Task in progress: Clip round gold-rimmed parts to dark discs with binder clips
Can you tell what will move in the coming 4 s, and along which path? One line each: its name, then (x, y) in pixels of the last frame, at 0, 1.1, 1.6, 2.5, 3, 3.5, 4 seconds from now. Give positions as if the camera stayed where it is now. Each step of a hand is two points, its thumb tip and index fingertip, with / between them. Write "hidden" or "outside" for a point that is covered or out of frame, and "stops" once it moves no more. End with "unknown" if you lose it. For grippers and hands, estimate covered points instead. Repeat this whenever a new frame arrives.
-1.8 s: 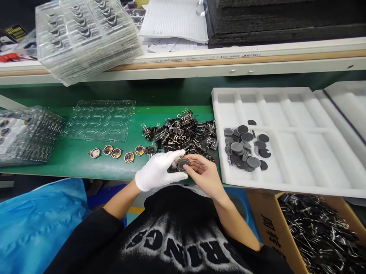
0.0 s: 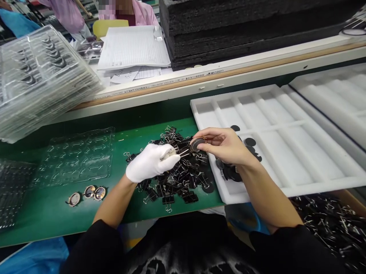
round gold-rimmed part: (197, 145) (192, 146) (189, 154) (189, 168) (189, 157) (188, 162) (195, 145)
dark round disc: (198, 145) (194, 146) (191, 153) (189, 169) (189, 158) (190, 163) (194, 146)
black binder clip: (191, 150) (201, 138) (196, 145) (196, 167) (196, 158) (198, 159) (209, 142)
black binder clip: hidden (156, 153) (154, 150) (177, 162) (181, 151) (181, 157) (183, 149)
left hand: (176, 156)/(166, 161) (161, 158)/(157, 154) (156, 153)/(151, 153) (180, 168)/(164, 164) (179, 154)/(171, 152) (182, 154)/(172, 158) (176, 153)/(172, 152)
right hand: (195, 145)/(192, 140) (192, 146)/(192, 138) (189, 155)/(188, 146) (188, 182)/(181, 173) (184, 172)/(183, 160) (187, 172)/(185, 162) (195, 145)/(196, 138)

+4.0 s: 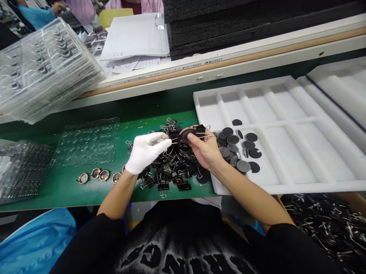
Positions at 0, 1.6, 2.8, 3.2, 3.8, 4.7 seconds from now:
round gold-rimmed part: (187, 135) (207, 91) hidden (201, 101) stops
round gold-rimmed part: (117, 178) hidden (118, 178) (114, 167) (164, 147) (169, 144)
dark round disc: (187, 136) (208, 92) hidden hidden hidden hidden
black binder clip: (200, 132) (217, 89) hidden (206, 100) stops
black binder clip: (176, 138) (203, 91) hidden (196, 102) stops
left hand: (170, 141)/(167, 141) (206, 93)/(202, 91) (125, 183)/(118, 177) (124, 170)/(116, 165) (173, 147)/(171, 135) (175, 144)/(174, 138)
right hand: (186, 135)/(191, 129) (219, 117)/(220, 112) unknown

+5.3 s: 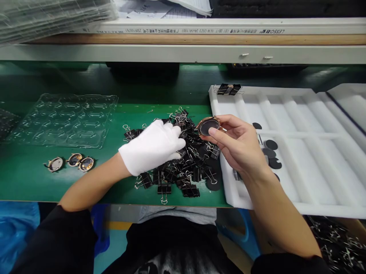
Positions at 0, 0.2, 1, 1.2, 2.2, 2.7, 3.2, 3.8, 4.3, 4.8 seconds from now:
round gold-rimmed part: (209, 127) (209, 127) (200, 151) (204, 148) (215, 126) (240, 115) (205, 140) (216, 136) (211, 144) (222, 129)
dark round disc: (209, 127) (209, 127) (201, 152) (205, 150) (216, 127) (243, 116) (206, 143) (217, 137) (211, 146) (223, 126)
black binder clip: hidden hidden (188, 134) (196, 137) (204, 131) (235, 131) (201, 131) (231, 140) (223, 147) (236, 129)
black binder clip: hidden hidden hidden hidden hidden (170, 138) (184, 128) (200, 135) (199, 144) (209, 127)
left hand: (179, 154)/(172, 146) (178, 155)/(166, 147) (193, 140)/(177, 139) (195, 147)/(172, 146) (198, 138)/(176, 146) (174, 143)/(158, 144) (194, 135)/(176, 135) (192, 141)/(178, 141) (195, 151)/(180, 148) (223, 116)/(209, 129)
right hand: (207, 130)/(211, 124) (208, 130)/(212, 123) (200, 157)/(199, 145) (201, 155)/(202, 145) (213, 130)/(213, 122) (239, 113)/(229, 115) (200, 145)/(195, 139) (207, 142)/(208, 138) (206, 149)/(206, 151) (235, 126)/(223, 114)

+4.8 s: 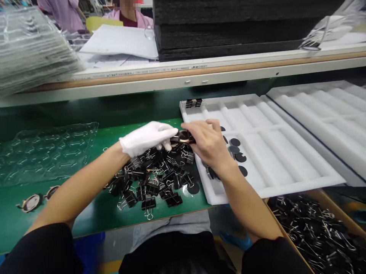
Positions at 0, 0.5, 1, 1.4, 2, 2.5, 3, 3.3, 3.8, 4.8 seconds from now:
round gold-rimmed part: (185, 139) (198, 106) (195, 108) stops
round gold-rimmed part: (102, 185) (102, 185) (102, 185) (102, 185) (102, 176) (148, 151) (172, 142) (172, 147) (168, 152) (178, 139)
dark round disc: (185, 136) (198, 107) hidden hidden hidden hidden hidden hidden hidden hidden
dark round disc: hidden (214, 136) (212, 127) (191, 138) (163, 163) (164, 147) (174, 141) (173, 146) (170, 151) (180, 138)
black binder clip: (192, 138) (203, 106) (200, 108) stops
black binder clip: (176, 139) (193, 106) (190, 109) stops
black binder clip: hidden hidden hidden hidden hidden hidden hidden hidden (114, 142) (162, 144)
left hand: (180, 129)/(175, 140) (197, 109)/(193, 104) (189, 119)/(183, 114) (102, 171)/(106, 168) (100, 170)/(97, 174) (145, 139)/(144, 142) (172, 141)/(174, 128) (139, 145)/(143, 136) (115, 140)/(102, 153) (164, 149)/(144, 155)
right hand: (194, 135)/(183, 127) (217, 134)/(213, 134) (214, 126)/(212, 126) (190, 138)/(189, 133) (161, 161)/(161, 159) (165, 154)/(164, 147) (170, 146)/(177, 134) (169, 150)/(173, 142) (166, 153)/(168, 148) (175, 141)/(178, 135)

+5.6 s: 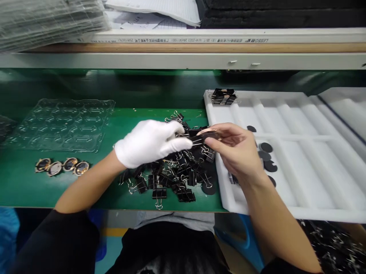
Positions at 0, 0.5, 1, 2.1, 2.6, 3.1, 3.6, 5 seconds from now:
round gold-rimmed part: (210, 137) (230, 124) (208, 150) (208, 142) (201, 149) (209, 141) (227, 95) (227, 104)
round gold-rimmed part: (82, 168) (82, 168) (82, 168) (82, 168) (82, 168) (82, 168) hidden (69, 176)
dark round disc: (210, 137) (234, 124) (211, 150) (209, 143) (202, 151) (211, 140) (226, 97) hidden
black binder clip: (198, 141) (225, 138) hidden (220, 144) (208, 153) (222, 123) (235, 96) (233, 106)
black binder clip: hidden (144, 139) (162, 130) (195, 137) (190, 145) (201, 139) (222, 94) (221, 105)
left hand: (188, 139)/(175, 137) (144, 146)/(142, 138) (161, 125)/(145, 134) (183, 134)/(160, 138) (188, 150)/(164, 149) (198, 130)/(194, 138) (223, 100)/(215, 96) (77, 173)/(75, 166)
right hand: (206, 139)/(211, 130) (226, 122)/(218, 124) (201, 152)/(198, 149) (195, 148)/(200, 143) (192, 154)/(195, 154) (215, 136)/(209, 116) (251, 132)/(256, 115) unknown

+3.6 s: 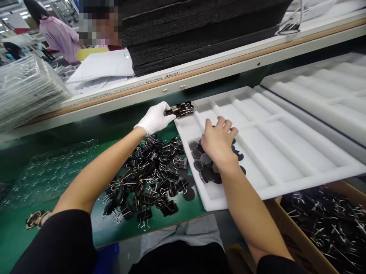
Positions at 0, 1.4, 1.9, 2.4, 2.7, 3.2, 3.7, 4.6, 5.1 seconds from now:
round gold-rimmed part: (178, 113) (184, 117) stops
round gold-rimmed part: hidden (66, 217) (79, 211) (87, 207) (88, 206) (100, 185) (123, 167) (113, 159) (123, 157)
dark round disc: hidden hidden hidden hidden (171, 153) (153, 167) (158, 158) (156, 149) (156, 151)
black binder clip: (183, 112) (188, 118) stops
black binder clip: (172, 113) (177, 121) stops
left hand: (175, 117)/(170, 115) (65, 218)/(64, 211) (77, 218)/(74, 211) (95, 213)/(95, 192) (98, 209)/(94, 200) (134, 172)/(125, 166) (159, 164)/(155, 150) (151, 155)/(144, 152) (147, 159)/(149, 164)

